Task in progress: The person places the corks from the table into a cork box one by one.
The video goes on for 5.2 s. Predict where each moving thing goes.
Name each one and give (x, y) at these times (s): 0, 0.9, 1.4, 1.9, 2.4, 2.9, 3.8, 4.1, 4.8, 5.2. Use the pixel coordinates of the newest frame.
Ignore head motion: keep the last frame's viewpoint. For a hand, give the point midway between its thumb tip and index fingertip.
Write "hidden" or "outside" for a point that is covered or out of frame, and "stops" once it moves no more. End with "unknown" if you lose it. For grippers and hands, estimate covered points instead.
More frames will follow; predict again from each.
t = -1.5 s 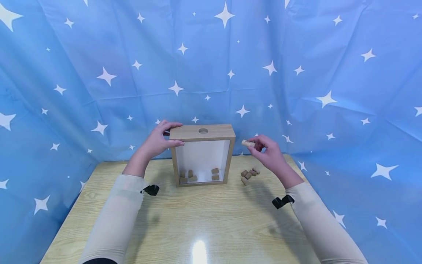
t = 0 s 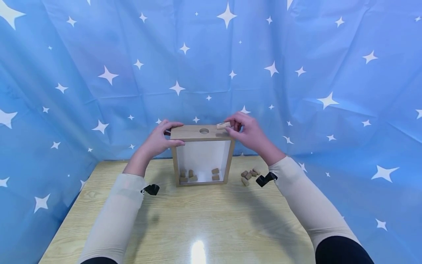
tan cork: (224, 125) (208, 129) (205, 129) (207, 171) stops
right hand: (230, 126) (214, 126) (211, 127) (212, 127) (228, 126) (244, 136) (253, 170) (251, 177) (249, 180) (248, 181)

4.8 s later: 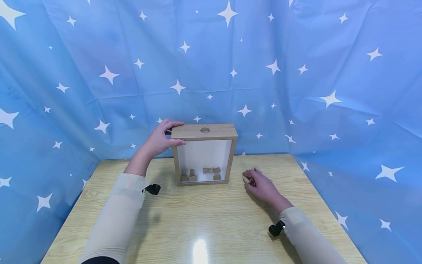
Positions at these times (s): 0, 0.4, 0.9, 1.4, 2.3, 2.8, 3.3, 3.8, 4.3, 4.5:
tan cork: (247, 181) (246, 181) (247, 180) (250, 173) (250, 165) (251, 160) (252, 156) (252, 149) (253, 143) (252, 140)
right hand: (250, 180) (250, 180) (251, 179) (254, 173) (254, 165) (255, 161) (256, 156) (256, 150) (258, 144) (256, 140)

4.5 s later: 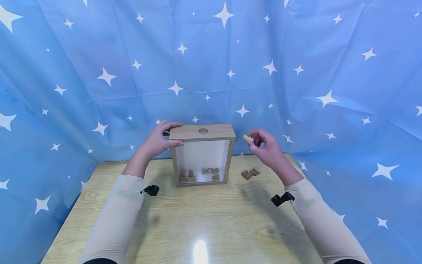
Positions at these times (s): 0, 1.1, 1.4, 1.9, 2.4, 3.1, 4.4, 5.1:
tan cork: (249, 139) (230, 130) (223, 128) (212, 126) (208, 128) (205, 129) (198, 176) (198, 176)
right hand: (253, 140) (235, 130) (228, 129) (221, 128) (214, 127) (210, 127) (224, 126) (251, 139)

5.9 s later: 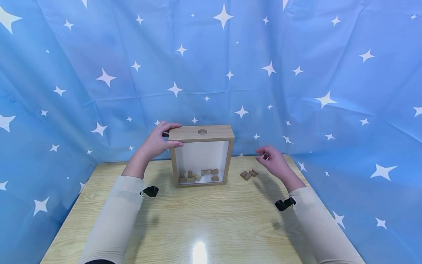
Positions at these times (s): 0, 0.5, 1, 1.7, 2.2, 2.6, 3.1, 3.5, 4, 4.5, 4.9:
tan cork: (255, 172) (255, 172) (255, 172) (256, 170) (259, 169) (260, 166) (258, 161) (256, 158) (254, 155) (252, 153) (250, 151)
right hand: (261, 156) (262, 163) (260, 167) (261, 170) (263, 169) (266, 166) (261, 161) (260, 158) (259, 154) (258, 152) (256, 150)

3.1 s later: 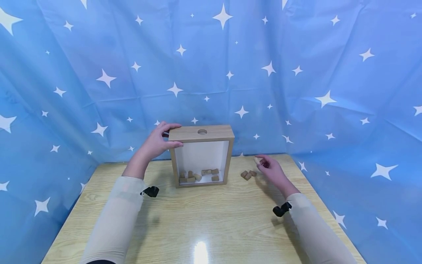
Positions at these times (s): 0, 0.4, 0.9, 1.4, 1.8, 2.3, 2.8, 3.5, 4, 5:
tan cork: (258, 161) (256, 158) (254, 155) (252, 153) (250, 150) (249, 143) (247, 136) (236, 125) (222, 124) (203, 129)
right hand: (261, 160) (260, 157) (259, 154) (258, 152) (256, 150) (255, 144) (253, 136) (243, 125) (228, 125) (209, 127)

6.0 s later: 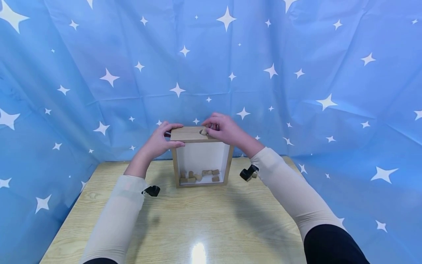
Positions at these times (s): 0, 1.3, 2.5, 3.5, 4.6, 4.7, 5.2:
tan cork: (204, 132) (205, 178) stops
right hand: (209, 128) (249, 137) (261, 165) (258, 173) (258, 174) (259, 173) (259, 169)

